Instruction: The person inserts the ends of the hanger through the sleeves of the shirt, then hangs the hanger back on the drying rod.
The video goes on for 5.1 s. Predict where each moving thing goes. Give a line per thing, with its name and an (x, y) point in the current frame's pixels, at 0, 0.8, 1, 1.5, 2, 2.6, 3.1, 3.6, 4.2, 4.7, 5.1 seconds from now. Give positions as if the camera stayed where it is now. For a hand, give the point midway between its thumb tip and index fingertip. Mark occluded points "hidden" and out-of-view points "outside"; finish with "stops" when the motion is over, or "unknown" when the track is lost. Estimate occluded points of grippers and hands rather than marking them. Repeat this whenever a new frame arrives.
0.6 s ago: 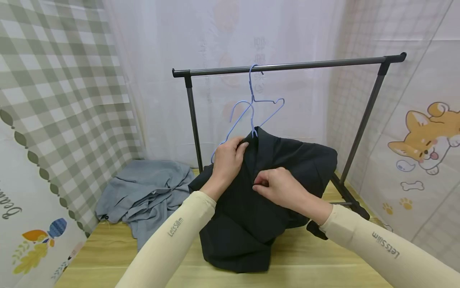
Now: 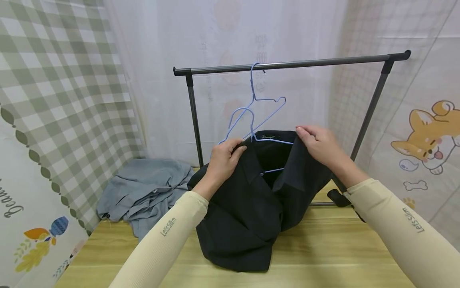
black button-up shirt: (252, 200) (253, 204) (254, 202) (259, 194) (267, 193) (263, 162) (270, 162) (265, 187) (271, 192) (268, 194) (265, 192)
blue wire hanger: (254, 140) (257, 145) (256, 144) (272, 129) (270, 122) (253, 79) (240, 77) (257, 115) (277, 124) (265, 133) (257, 128)
left hand: (251, 146) (253, 149) (255, 148) (242, 142) (236, 140) (217, 103) (209, 106) (223, 131) (223, 148) (242, 145) (235, 140)
right hand: (300, 133) (292, 154) (285, 151) (302, 131) (304, 126) (327, 105) (344, 99) (300, 132) (308, 137) (296, 143) (305, 152)

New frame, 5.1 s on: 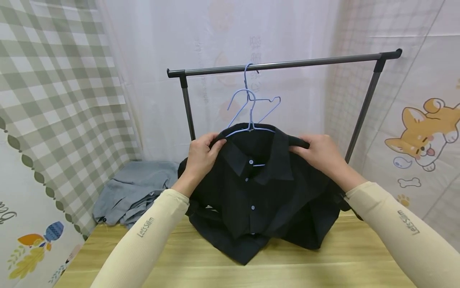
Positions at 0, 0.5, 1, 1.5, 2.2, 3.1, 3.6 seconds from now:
black button-up shirt: (260, 192) (260, 193) (262, 193) (260, 191) (261, 189) (261, 191) (257, 181)
blue wire hanger: (252, 128) (252, 126) (256, 128) (248, 123) (248, 125) (248, 127) (234, 114)
left hand: (229, 140) (230, 140) (234, 142) (227, 138) (226, 138) (226, 140) (214, 130)
right hand: (300, 151) (298, 140) (275, 164) (263, 167) (312, 135) (307, 144) (317, 179)

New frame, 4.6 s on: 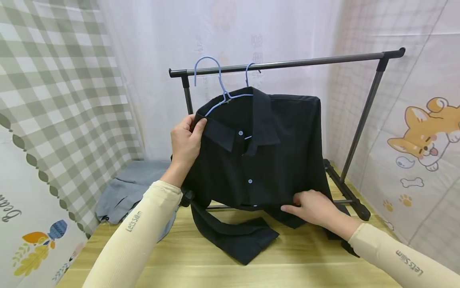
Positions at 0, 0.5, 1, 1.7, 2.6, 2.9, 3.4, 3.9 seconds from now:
black button-up shirt: (260, 164) (265, 160) (256, 168) (260, 187) (287, 193) (298, 191) (320, 183) (321, 181)
blue wire hanger: (226, 98) (239, 93) (237, 99) (251, 120) (304, 121) (317, 119) (338, 113) (339, 111)
left hand: (208, 119) (220, 116) (216, 117) (228, 132) (222, 168) (216, 171) (199, 152) (198, 143)
right hand: (292, 209) (252, 208) unknown

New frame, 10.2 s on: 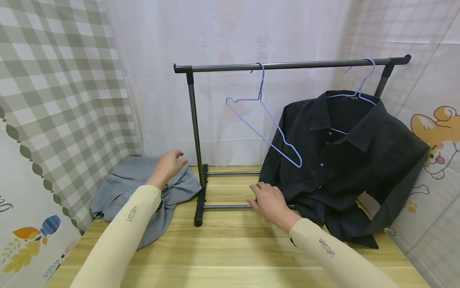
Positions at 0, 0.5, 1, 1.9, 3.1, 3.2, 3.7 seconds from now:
gray button-up shirt: (133, 184) (133, 184) (148, 193) (153, 191) (174, 185) (175, 186) (203, 168)
left hand: (188, 157) (152, 174) (130, 191) (153, 174) (184, 160) (182, 160) (219, 111)
right hand: (254, 195) (230, 197) (211, 202) (205, 198) (223, 173) (230, 163) (232, 103)

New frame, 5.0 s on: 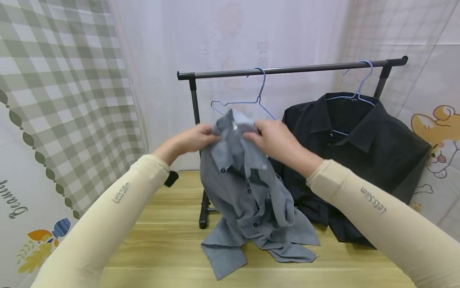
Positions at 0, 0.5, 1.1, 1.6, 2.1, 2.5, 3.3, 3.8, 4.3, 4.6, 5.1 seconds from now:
gray button-up shirt: (248, 196) (249, 219) (248, 215) (249, 212) (249, 216) stops
left hand: (221, 150) (225, 239) (222, 201) (220, 184) (220, 203) (222, 201) (226, 205) (225, 203) (223, 201) (223, 201) (219, 203)
right hand: (256, 149) (267, 232) (272, 200) (272, 190) (276, 204) (276, 206) (264, 206) (257, 207) (263, 194) (262, 204) (269, 209)

